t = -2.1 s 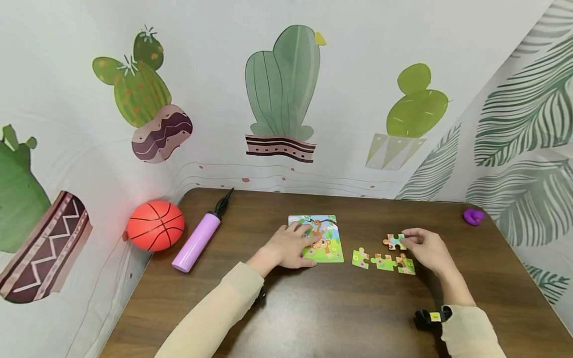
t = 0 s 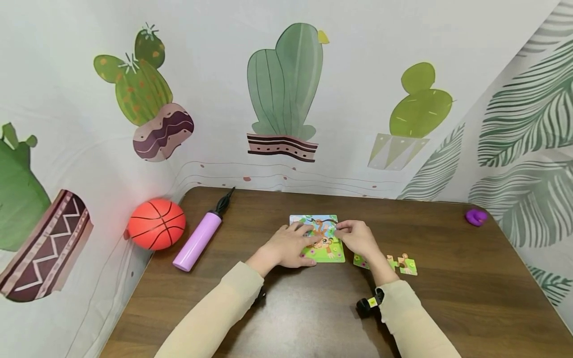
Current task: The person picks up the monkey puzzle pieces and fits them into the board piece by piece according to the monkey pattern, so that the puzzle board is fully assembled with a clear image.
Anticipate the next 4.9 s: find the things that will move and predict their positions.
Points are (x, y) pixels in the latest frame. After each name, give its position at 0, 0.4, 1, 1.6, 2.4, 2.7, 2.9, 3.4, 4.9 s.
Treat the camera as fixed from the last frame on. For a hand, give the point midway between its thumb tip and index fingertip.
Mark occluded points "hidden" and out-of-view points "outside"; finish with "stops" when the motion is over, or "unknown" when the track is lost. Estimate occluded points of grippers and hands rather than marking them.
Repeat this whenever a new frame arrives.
left hand: (321, 250) (321, 251) (323, 251) (328, 250) (328, 247) (329, 245) (329, 244) (308, 245) unknown
right hand: (336, 231) (340, 230) (351, 233) (363, 250) (362, 259) stops

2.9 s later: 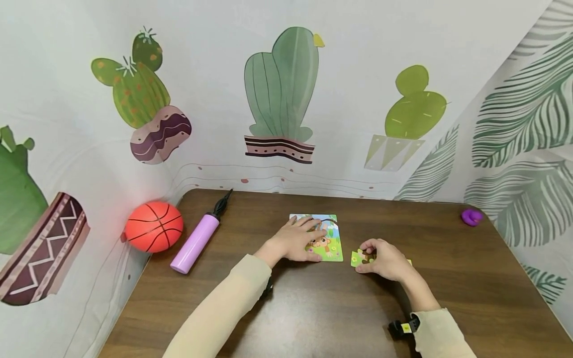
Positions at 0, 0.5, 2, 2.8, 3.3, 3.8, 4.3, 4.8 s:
green flowered corner puzzle piece: (357, 259) (358, 258) (355, 257) (355, 256) (352, 256) (334, 253) (309, 250) (301, 248)
left hand: (326, 245) (306, 246) unknown
right hand: (359, 262) (360, 260) (359, 260) (360, 259) (358, 252) (340, 247) (316, 245) (308, 245)

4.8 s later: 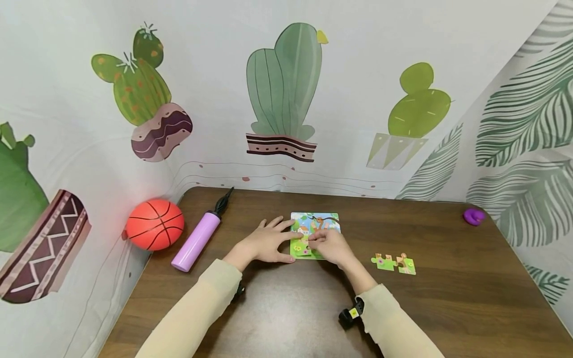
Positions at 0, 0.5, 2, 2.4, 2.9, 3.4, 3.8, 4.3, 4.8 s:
right hand: (309, 244) (307, 242) (353, 240) (375, 240) (388, 244) (389, 254) (387, 263) stops

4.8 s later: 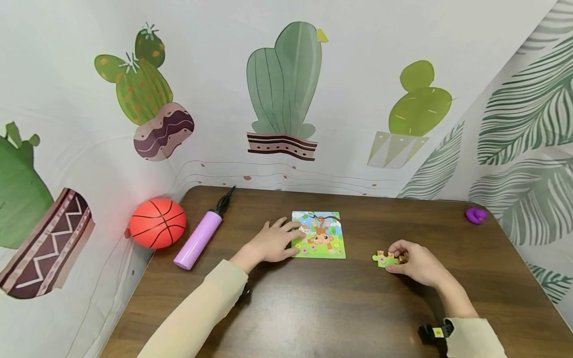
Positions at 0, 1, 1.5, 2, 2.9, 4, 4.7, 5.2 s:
green and peach edge puzzle piece: (386, 260) (385, 259) (374, 252) (343, 250) (318, 247) stops
left hand: (305, 244) (313, 236) (314, 236) unknown
right hand: (388, 263) (391, 257) (379, 249) (349, 244) (323, 241) (328, 245) (329, 246) (336, 243)

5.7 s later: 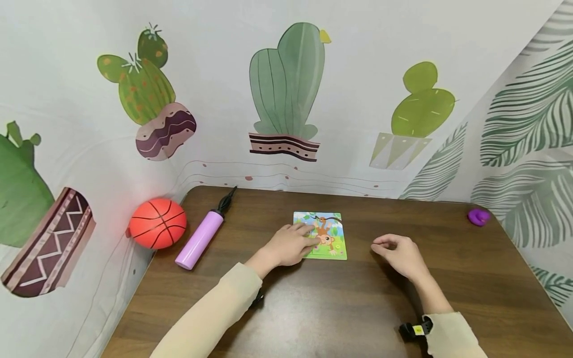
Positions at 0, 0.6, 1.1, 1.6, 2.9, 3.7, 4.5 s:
left hand: (319, 246) (319, 246) (317, 247) (320, 260) (321, 266) (324, 264) (326, 259)
right hand: (374, 246) (407, 256) (409, 264) (408, 264) (407, 265) (411, 264) (415, 263)

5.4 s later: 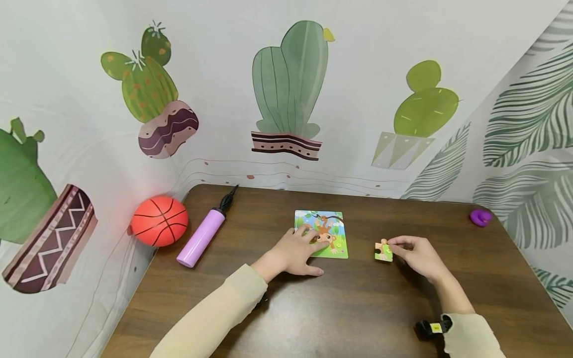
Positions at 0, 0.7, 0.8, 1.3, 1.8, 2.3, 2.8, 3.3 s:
green and orange corner puzzle piece: (384, 252) (342, 245) (339, 245) stops
right hand: (390, 246) (349, 239) (346, 239) (341, 239) (341, 247) stops

